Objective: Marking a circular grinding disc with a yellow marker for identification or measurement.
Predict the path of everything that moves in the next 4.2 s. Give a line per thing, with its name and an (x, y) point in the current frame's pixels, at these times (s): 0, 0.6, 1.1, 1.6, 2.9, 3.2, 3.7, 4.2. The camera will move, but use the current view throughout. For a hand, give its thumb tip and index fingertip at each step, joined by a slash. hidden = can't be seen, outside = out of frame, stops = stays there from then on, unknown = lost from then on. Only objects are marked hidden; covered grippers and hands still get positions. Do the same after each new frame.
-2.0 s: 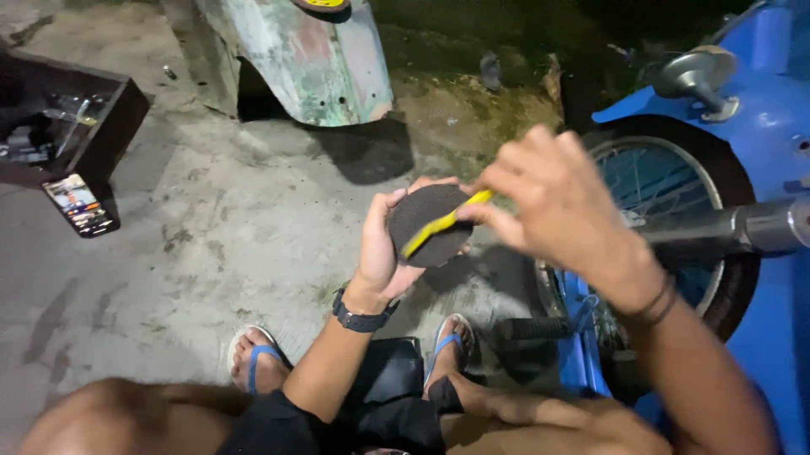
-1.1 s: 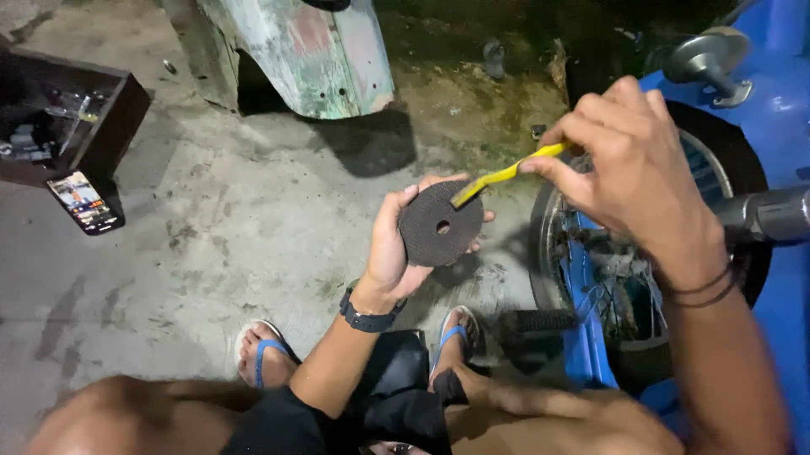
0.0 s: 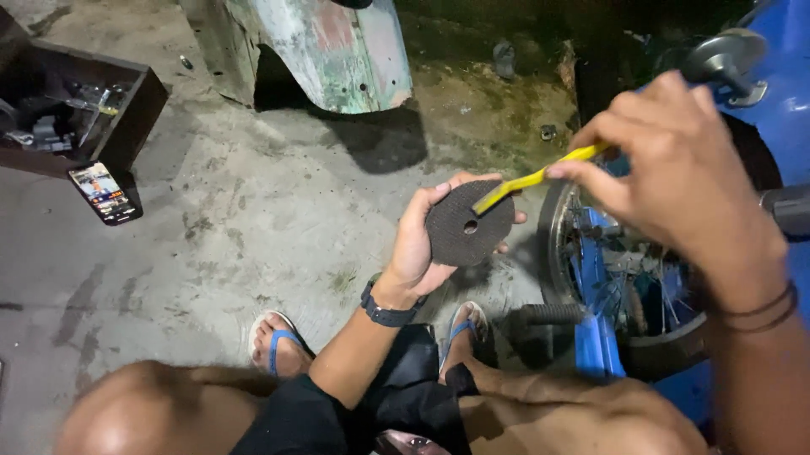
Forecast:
dark round grinding disc: (470, 224) (496, 235) (499, 240) (494, 236) (504, 248) stops
small yellow brush: (538, 176) (534, 210) (570, 193) (563, 194) (564, 200) (559, 205) (534, 226) (576, 203)
left hand: (442, 187)/(494, 179) (472, 193)/(524, 192) (477, 201)/(517, 201) (472, 199)/(520, 193) (491, 211)/(524, 208) (490, 211)/(519, 212) (498, 210)/(540, 216) (490, 211)/(530, 211)
right hand: (552, 174)/(587, 155) (546, 203)/(582, 187) (589, 189)/(619, 181) (575, 194)/(600, 184) (582, 199)/(601, 184) (573, 204)/(594, 192) (553, 227)/(570, 212) (593, 202)/(622, 189)

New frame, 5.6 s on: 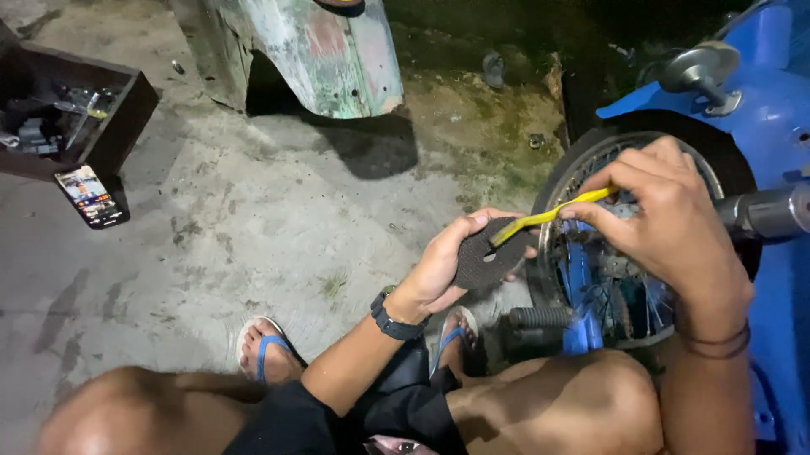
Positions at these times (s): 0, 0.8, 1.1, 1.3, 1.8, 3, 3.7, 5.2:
dark round grinding disc: (491, 254) (493, 259) (489, 258) (484, 253) (481, 250) (476, 242) (466, 233) (464, 234)
small yellow brush: (552, 214) (519, 231) (514, 235) (532, 222) (545, 210) (550, 224) (522, 233) (512, 248)
left hand: (482, 217)/(522, 218) (485, 224)/(522, 223) (483, 221)/(521, 225) (476, 217)/(517, 217) (466, 216)/(509, 213) (456, 207)/(502, 201) (442, 197)/(491, 187) (439, 199)/(489, 190)
right hand: (573, 213)/(592, 198) (533, 234)/(557, 213) (530, 235)/(555, 219) (547, 224)/(574, 205) (558, 211)/(587, 196) (560, 228)/(593, 207) (536, 232)/(563, 217) (526, 247)/(548, 228)

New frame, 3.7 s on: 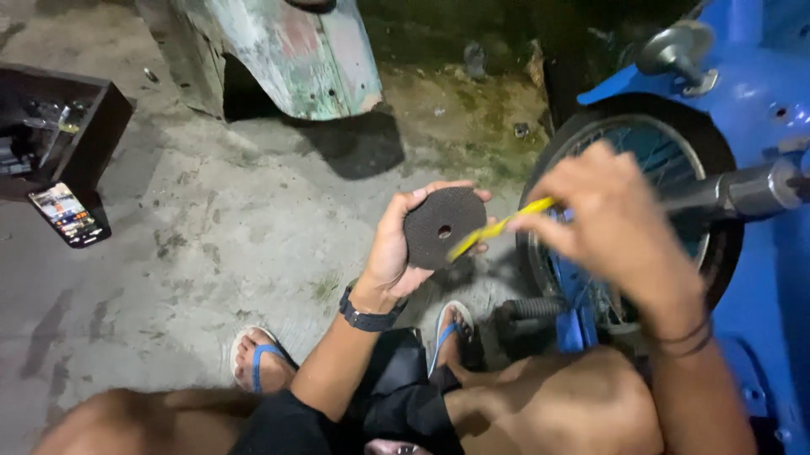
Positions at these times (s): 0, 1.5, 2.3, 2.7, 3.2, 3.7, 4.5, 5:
small yellow brush: (501, 225) (493, 241) (515, 221) (497, 237) (502, 229) (523, 214) stops
left hand: (418, 193)/(468, 181) (416, 196)/(466, 184) (418, 192)/(465, 179) (414, 191)/(460, 176) (418, 191)/(466, 176) (413, 190)/(465, 174) (406, 185)/(459, 166) (409, 189)/(460, 172)
right hand: (515, 223)/(541, 207) (507, 239)/(527, 219) (529, 222)/(557, 203) (513, 241)/(530, 221) (514, 227)/(540, 208) (537, 214)/(562, 200) stops

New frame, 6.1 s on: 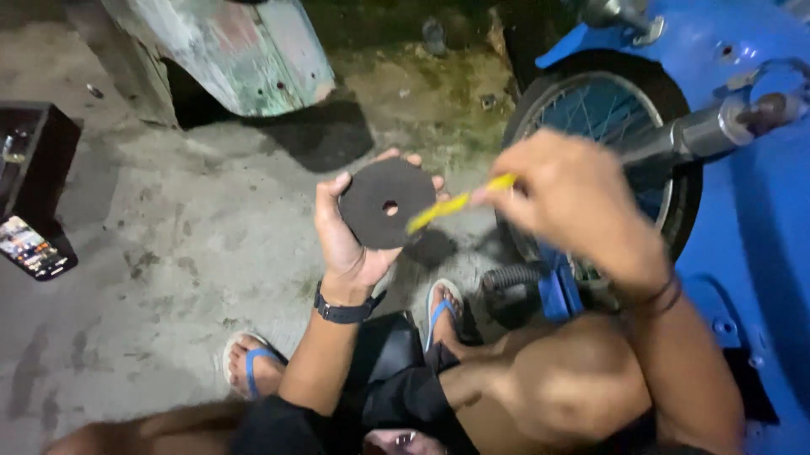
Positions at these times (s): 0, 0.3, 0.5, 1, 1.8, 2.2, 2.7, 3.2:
dark round grinding disc: (389, 203) (386, 203) (378, 200) (360, 196) (352, 197) stops
small yellow brush: (464, 198) (458, 191) (429, 228) (434, 181) (426, 206) (428, 203) (428, 190) (397, 236)
left hand: (341, 178)/(391, 152) (339, 176)/(389, 149) (331, 174)/(379, 149) (309, 173)/(356, 142) (302, 173)/(349, 142) stops
right hand: (482, 194)/(501, 174) (476, 188)/(502, 173) (447, 230)/(468, 219) (463, 194)/(479, 191) (453, 214)/(467, 218) (457, 214)/(467, 213) (459, 200)/(472, 200) (424, 244)/(438, 239)

